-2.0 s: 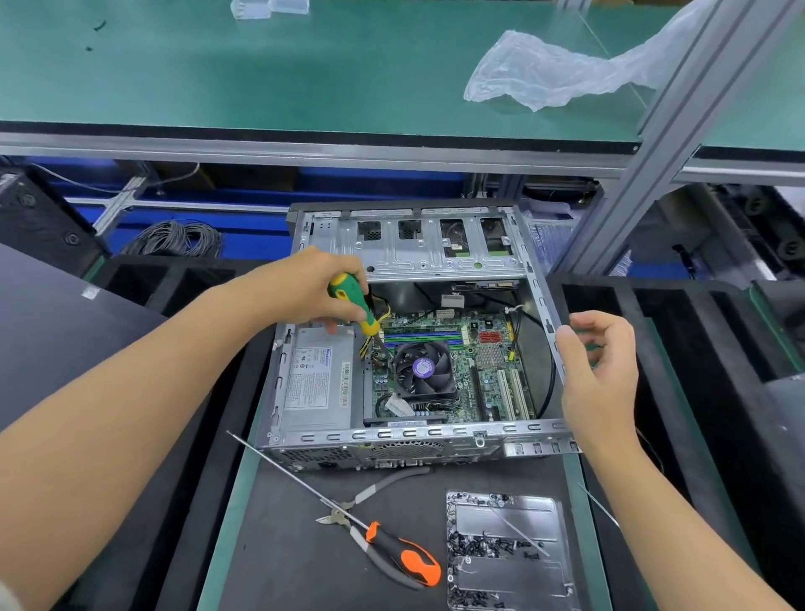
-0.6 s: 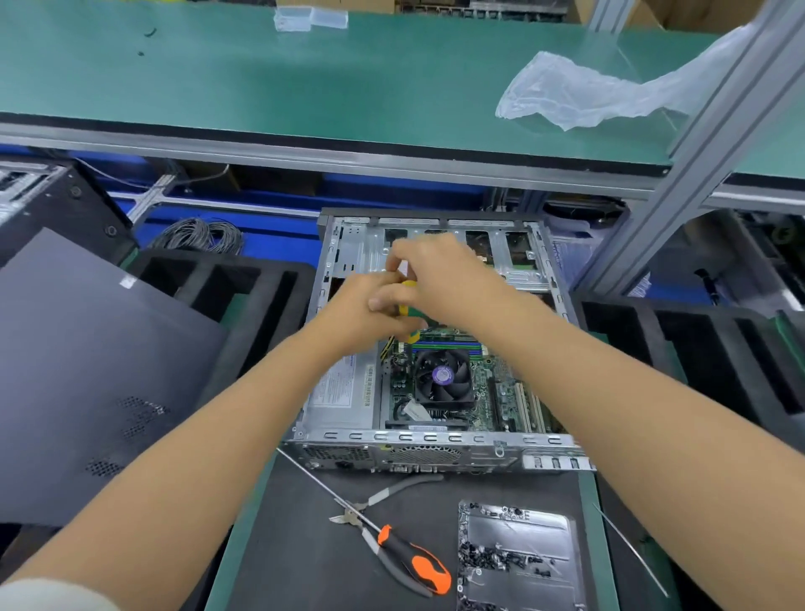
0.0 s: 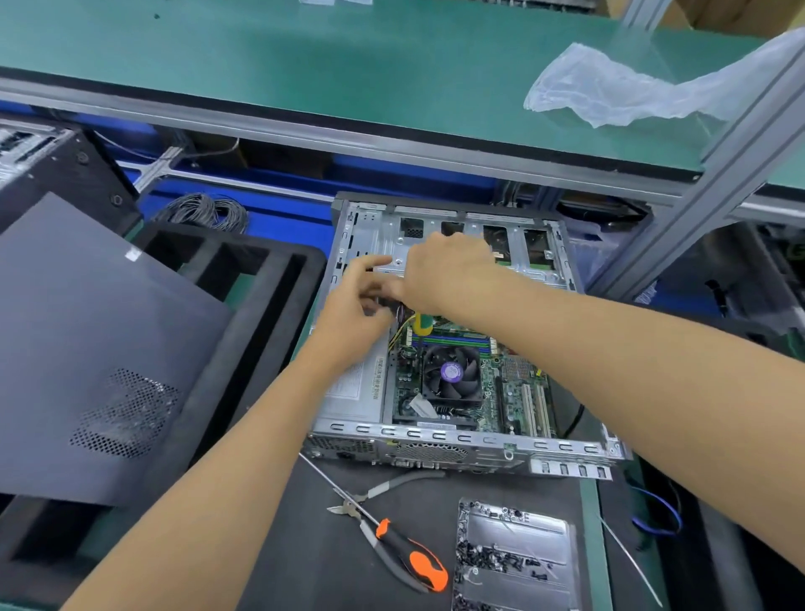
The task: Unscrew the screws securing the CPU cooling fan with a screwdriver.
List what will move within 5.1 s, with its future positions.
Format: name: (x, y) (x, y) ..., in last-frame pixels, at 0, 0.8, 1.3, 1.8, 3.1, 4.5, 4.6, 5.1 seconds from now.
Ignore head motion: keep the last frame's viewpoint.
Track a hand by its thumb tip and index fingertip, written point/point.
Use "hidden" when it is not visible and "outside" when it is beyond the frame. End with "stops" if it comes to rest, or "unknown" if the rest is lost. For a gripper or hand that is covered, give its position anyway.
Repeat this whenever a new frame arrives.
left hand: (386, 311)/(391, 266) (357, 308)/(381, 287) (356, 306)/(380, 286) (361, 306)/(383, 287) stops
right hand: (390, 271)/(419, 272) (400, 328)/(412, 296) (392, 324)/(413, 288) (377, 319)/(421, 293) (413, 304)/(417, 289) (397, 313)/(439, 297) (412, 316)/(404, 294) (404, 319)/(396, 295)

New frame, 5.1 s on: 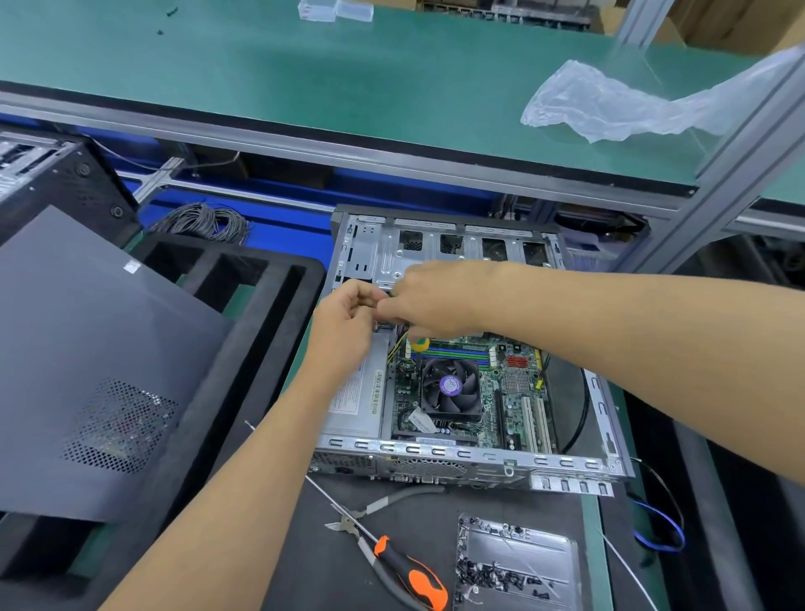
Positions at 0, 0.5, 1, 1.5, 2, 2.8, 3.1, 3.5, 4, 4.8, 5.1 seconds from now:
green and yellow screwdriver: (419, 335) (413, 341) (415, 343) (418, 336) (423, 312) (411, 315) (415, 309) stops
left hand: (362, 319)/(384, 304) (363, 323)/(384, 304) (363, 323)/(385, 306) (418, 332)/(421, 322) (434, 338)/(416, 325) (426, 340)/(420, 320) (425, 336)/(419, 318) (426, 335)/(411, 321) (422, 337)/(423, 308) (425, 340)/(421, 321) (425, 337)/(414, 314)
right hand: (403, 332)/(395, 309) (406, 333)/(400, 323) (408, 328)/(403, 322) (388, 306)/(414, 286) (400, 314)/(405, 291) (406, 315)/(396, 286) (403, 310)/(404, 283) (395, 312)/(401, 283) (392, 322)/(396, 291) (417, 309)/(407, 282) (397, 315)/(396, 286)

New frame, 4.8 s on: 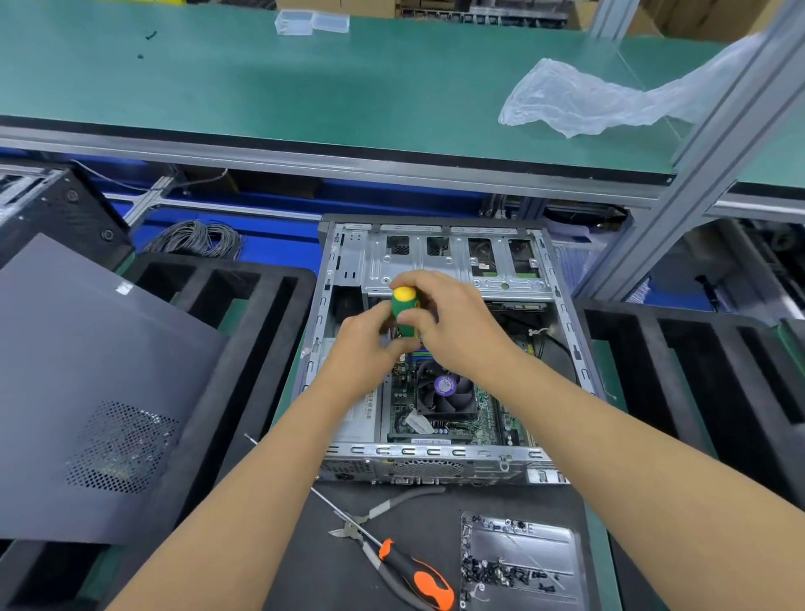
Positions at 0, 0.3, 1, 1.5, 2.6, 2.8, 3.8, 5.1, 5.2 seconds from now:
right hand: (404, 312)/(393, 286) (384, 320)/(382, 291) (395, 312)/(403, 288) (387, 316)/(391, 277) (403, 316)/(387, 289) (386, 317)/(399, 280) (393, 320)/(372, 285) (383, 320)/(380, 288) (388, 314)/(388, 285)

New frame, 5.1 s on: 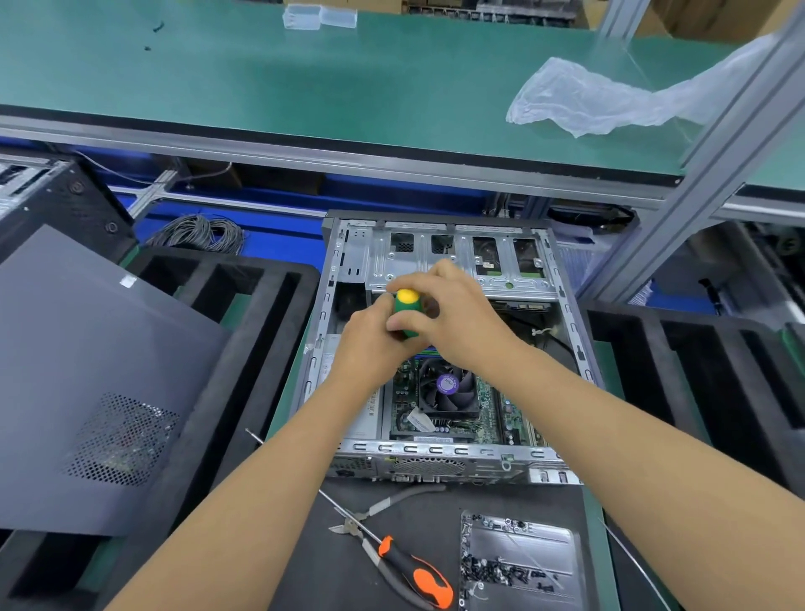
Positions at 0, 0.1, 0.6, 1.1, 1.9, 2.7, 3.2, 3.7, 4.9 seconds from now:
green and yellow screwdriver: (407, 312) (409, 309) (410, 312) (443, 307) (437, 328) (421, 352) (408, 348) (399, 352) (404, 370)
left hand: (426, 334)/(405, 312) (425, 336)/(403, 314) (425, 339)/(402, 323) (434, 341)/(436, 317) (429, 360)/(425, 343) (420, 377)/(422, 361) (433, 385)/(414, 353) (426, 384)/(416, 370) (334, 343)/(369, 325)
right hand: (388, 316)/(385, 284) (393, 311)/(393, 282) (391, 322)/(386, 279) (438, 304)/(435, 279) (435, 324)/(432, 305) (394, 367)/(434, 334) (403, 355)/(395, 328) (376, 375)/(407, 340) (371, 392)/(428, 363)

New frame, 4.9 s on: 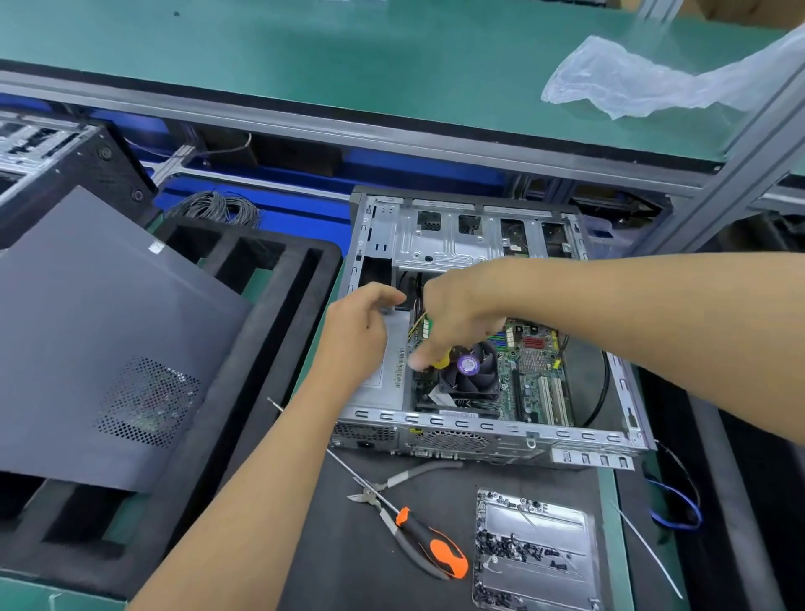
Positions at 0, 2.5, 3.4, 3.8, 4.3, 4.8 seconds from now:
green and yellow screwdriver: (434, 344) (448, 346) (442, 345) (441, 359) (438, 356) (451, 345)
right hand: (400, 363)/(458, 338) (421, 317)/(451, 339) (427, 351)/(449, 323) (418, 335)/(451, 323) (423, 337)/(453, 333) (440, 314)/(427, 320)

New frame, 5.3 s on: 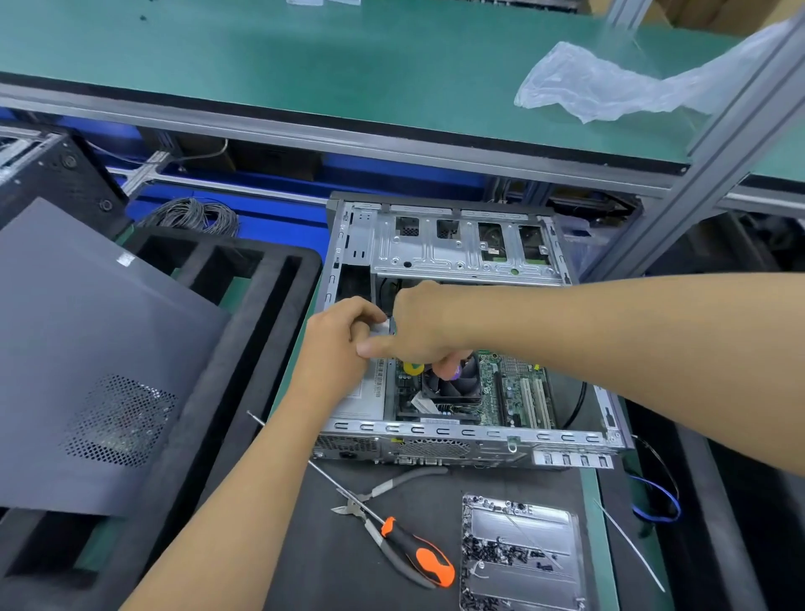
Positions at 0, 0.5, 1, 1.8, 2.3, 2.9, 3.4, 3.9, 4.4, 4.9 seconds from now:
green and yellow screwdriver: (414, 362) (420, 350) (418, 345) (425, 360) (430, 358) (420, 360) (420, 350) (417, 345) (411, 362) (415, 361)
right hand: (361, 345)/(420, 351) (406, 357)/(412, 325) (380, 363)/(437, 337) (407, 340)/(437, 337) (409, 328)/(444, 350) (393, 348)/(438, 343) (381, 350)/(434, 351) (385, 370)/(432, 334) (409, 384)/(397, 338) (411, 372)/(400, 341)

